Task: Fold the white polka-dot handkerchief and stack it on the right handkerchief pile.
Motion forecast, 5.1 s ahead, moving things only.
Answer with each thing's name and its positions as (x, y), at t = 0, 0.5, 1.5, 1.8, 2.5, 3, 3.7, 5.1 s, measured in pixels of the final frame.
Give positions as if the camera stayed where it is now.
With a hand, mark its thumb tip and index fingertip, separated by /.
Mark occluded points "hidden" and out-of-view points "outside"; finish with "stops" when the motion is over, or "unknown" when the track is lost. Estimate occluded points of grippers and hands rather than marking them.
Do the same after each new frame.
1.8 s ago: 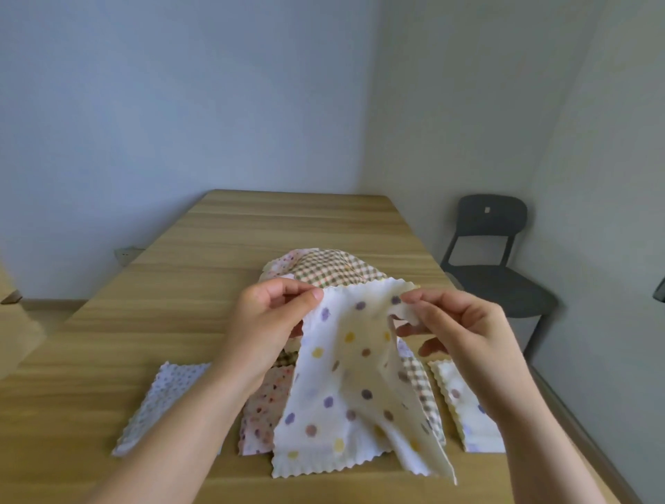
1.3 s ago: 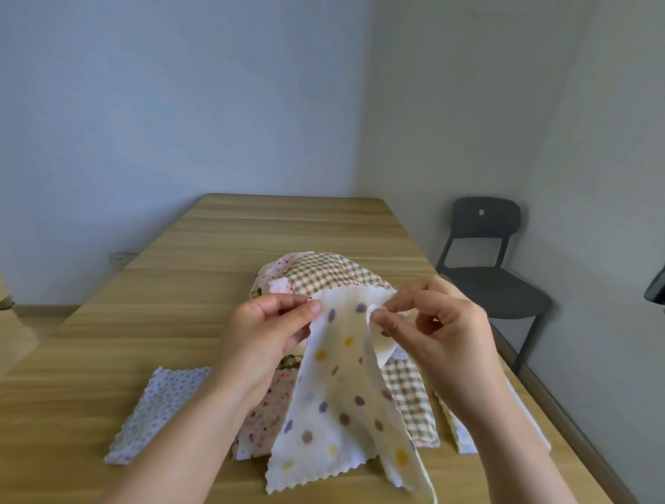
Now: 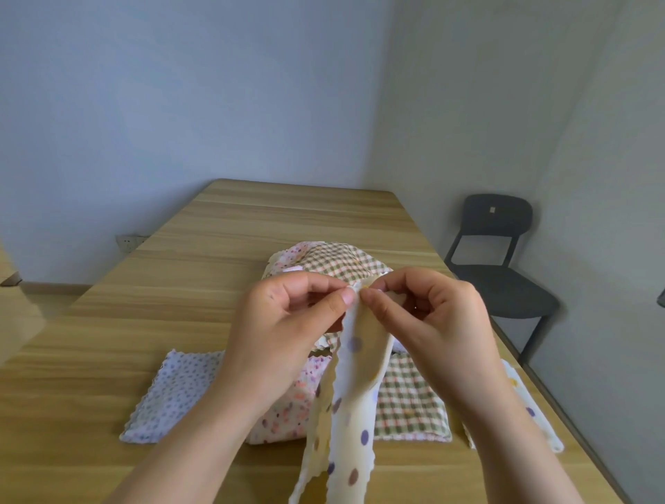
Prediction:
white polka-dot handkerchief: (353, 393) (348, 358) (372, 370) (391, 370) (416, 352) (416, 358) (398, 355) (366, 380)
left hand: (353, 295)/(358, 292) (318, 257)/(321, 272) (385, 265)/(361, 261) (348, 334)/(340, 331) (365, 380)/(346, 412) (319, 384)/(297, 413) (295, 354)/(314, 350) (358, 329)/(359, 344)
right hand: (362, 296)/(371, 309) (402, 277)/(405, 261) (394, 270)/(397, 282) (402, 256)/(405, 269) (440, 236)/(440, 248) (495, 265)/(487, 274) (495, 283)/(489, 292) (382, 329)/(380, 347)

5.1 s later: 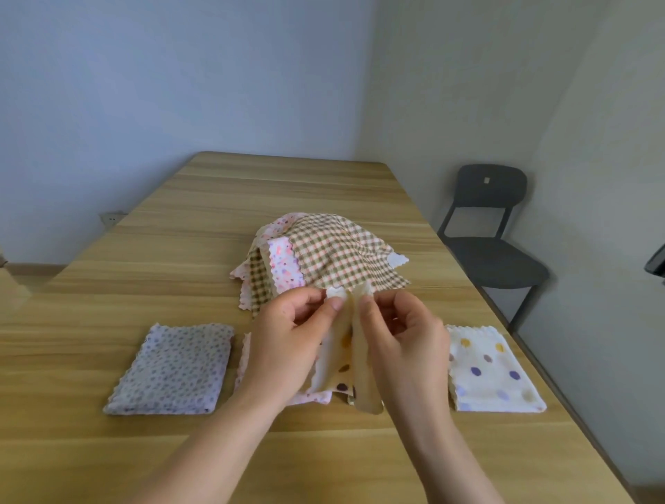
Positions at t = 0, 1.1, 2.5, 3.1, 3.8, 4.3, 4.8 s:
white polka-dot handkerchief: (348, 348) (332, 344) (380, 340) (460, 339) (476, 360) (481, 364) (482, 369)
left hand: (340, 297)/(342, 312) (311, 290)/(316, 314) (339, 297)/(336, 330) (429, 307)/(426, 316) (476, 363)/(439, 328) (482, 351)/(460, 321) (487, 367)/(467, 330)
right hand: (365, 296)/(363, 315) (365, 319)/(338, 302) (428, 293)/(418, 304) (505, 301)/(500, 312) (512, 325)/(509, 335) (501, 331)/(517, 323) (505, 357)/(498, 343)

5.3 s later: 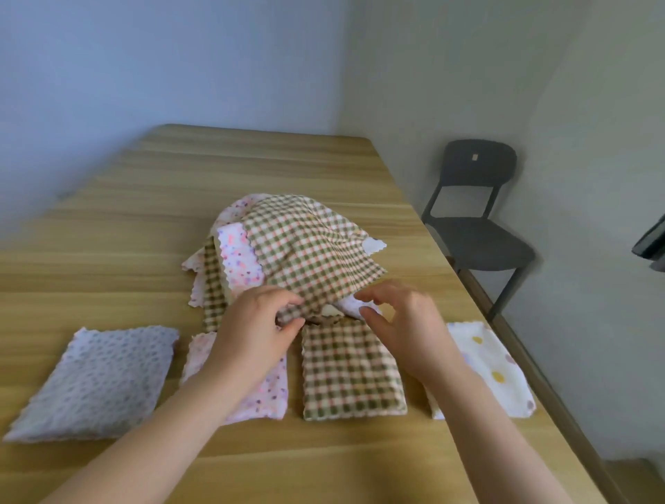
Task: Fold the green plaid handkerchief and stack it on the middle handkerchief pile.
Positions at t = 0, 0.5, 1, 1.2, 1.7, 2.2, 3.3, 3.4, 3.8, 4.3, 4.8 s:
green plaid handkerchief: (303, 247) (297, 241) (306, 234) (330, 225) (317, 291) (327, 389) (273, 431) (273, 433) (270, 434) (273, 393) (271, 348)
left hand: (303, 320)/(301, 301) (292, 299)/(284, 310) (267, 209)/(262, 242) (261, 166)/(227, 205) (175, 69)/(136, 154) (232, 258)/(217, 297) (261, 314)/(277, 316) (262, 315)/(278, 317) (259, 313)/(286, 325) (213, 282)/(229, 289) (134, 224)/(164, 245)
right hand: (363, 306)/(357, 294) (320, 310)/(317, 289) (340, 255)/(338, 255) (370, 222)/(370, 229) (440, 140)/(442, 162) (415, 302)/(433, 311) (288, 325)/(300, 333) (284, 318)/(294, 328) (280, 316)/(290, 326) (335, 306)/(339, 308) (343, 245)/(342, 242)

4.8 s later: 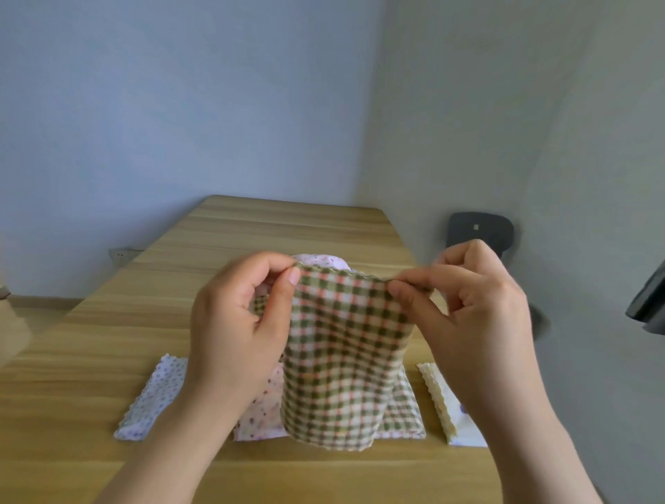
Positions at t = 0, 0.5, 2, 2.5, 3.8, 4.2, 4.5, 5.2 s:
green plaid handkerchief: (339, 355) (331, 383) (391, 376) (391, 374) (402, 365) (398, 360) (385, 347) (361, 351)
left hand: (289, 269)/(301, 281) (341, 295)/(351, 301) (352, 372)/(359, 369) (355, 376)/(352, 380) (343, 401)/(331, 388) (336, 395)/(328, 378) (301, 352)/(311, 350) (286, 299)/(294, 300)
right hand: (394, 284)/(395, 282) (365, 309)/(360, 290) (415, 269)/(406, 272) (429, 271)/(419, 271) (456, 269)/(445, 270) (463, 271)/(452, 272) (479, 278)/(468, 276) (442, 315)/(436, 322)

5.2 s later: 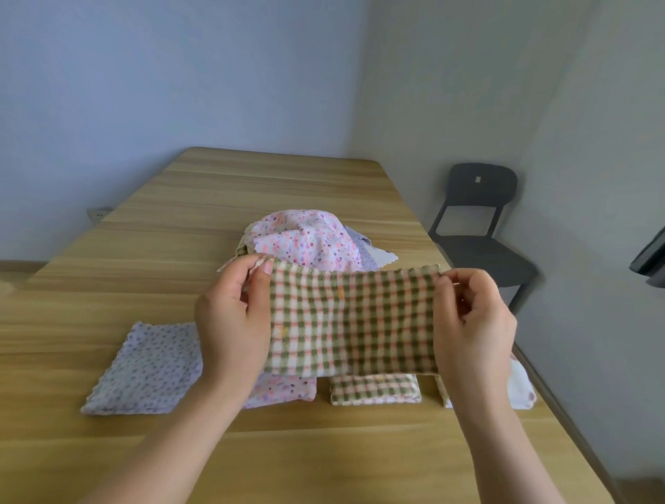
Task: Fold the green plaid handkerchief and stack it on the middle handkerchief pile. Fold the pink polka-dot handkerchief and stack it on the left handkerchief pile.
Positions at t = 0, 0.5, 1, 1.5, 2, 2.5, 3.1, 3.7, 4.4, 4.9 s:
green plaid handkerchief: hidden hidden (310, 345) (367, 336) (383, 329) (374, 381) stops
pink polka-dot handkerchief: (303, 242) (303, 242) (303, 242) (303, 242) (303, 242) (303, 242) (306, 248) (350, 217) (341, 355) (323, 381)
left hand: (263, 262)/(274, 263) (325, 276)/(339, 278) (319, 287)/(331, 306) (314, 308)/(339, 312) (364, 331)/(352, 302) (324, 303)/(323, 295) (306, 294)/(304, 274) (299, 193)/(305, 195) (261, 195)/(241, 241) (296, 266)/(257, 308)
right hand: (446, 277)/(439, 285) (362, 285)/(356, 297) (384, 307)/(359, 291) (403, 310)/(405, 348) (408, 319)/(408, 340) (389, 301)/(389, 291) (359, 282)/(357, 281) (406, 208)/(398, 207) (474, 234)/(462, 239) (400, 308)/(392, 309)

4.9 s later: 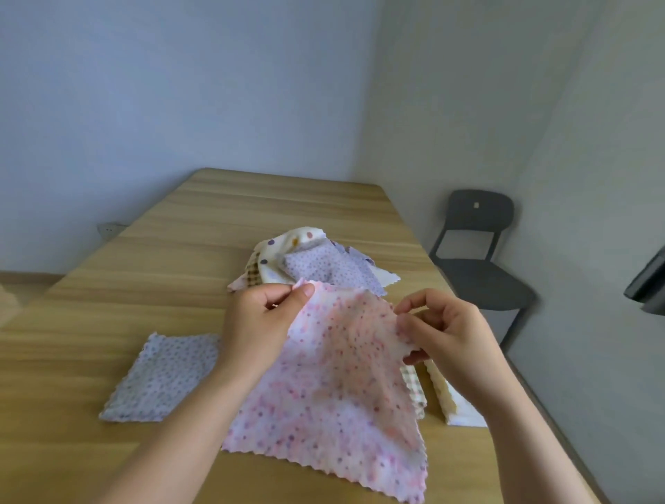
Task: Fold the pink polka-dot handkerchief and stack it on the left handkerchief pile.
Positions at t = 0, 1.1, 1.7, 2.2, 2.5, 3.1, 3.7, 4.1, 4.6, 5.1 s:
pink polka-dot handkerchief: (338, 385) (326, 393) (330, 394) (335, 342) (338, 338) (348, 357) (379, 337) (398, 338) (409, 342) (409, 364)
left hand: (309, 282)/(274, 319) (338, 305)/(360, 305) (346, 293)/(363, 302) (289, 247)/(300, 278) (299, 244)/(315, 267) (362, 254)/(362, 253) (366, 325)/(358, 319) (370, 354)/(368, 357) (332, 353)/(311, 391) (331, 415)/(325, 408)
right hand: (405, 323)/(398, 323) (346, 310)/(352, 321) (350, 303)/(358, 316) (399, 275)/(401, 263) (400, 276)/(408, 283) (368, 257)/(370, 260) (397, 240)/(403, 248) (429, 233)/(430, 236) (478, 250)/(475, 252) (475, 267)/(469, 268)

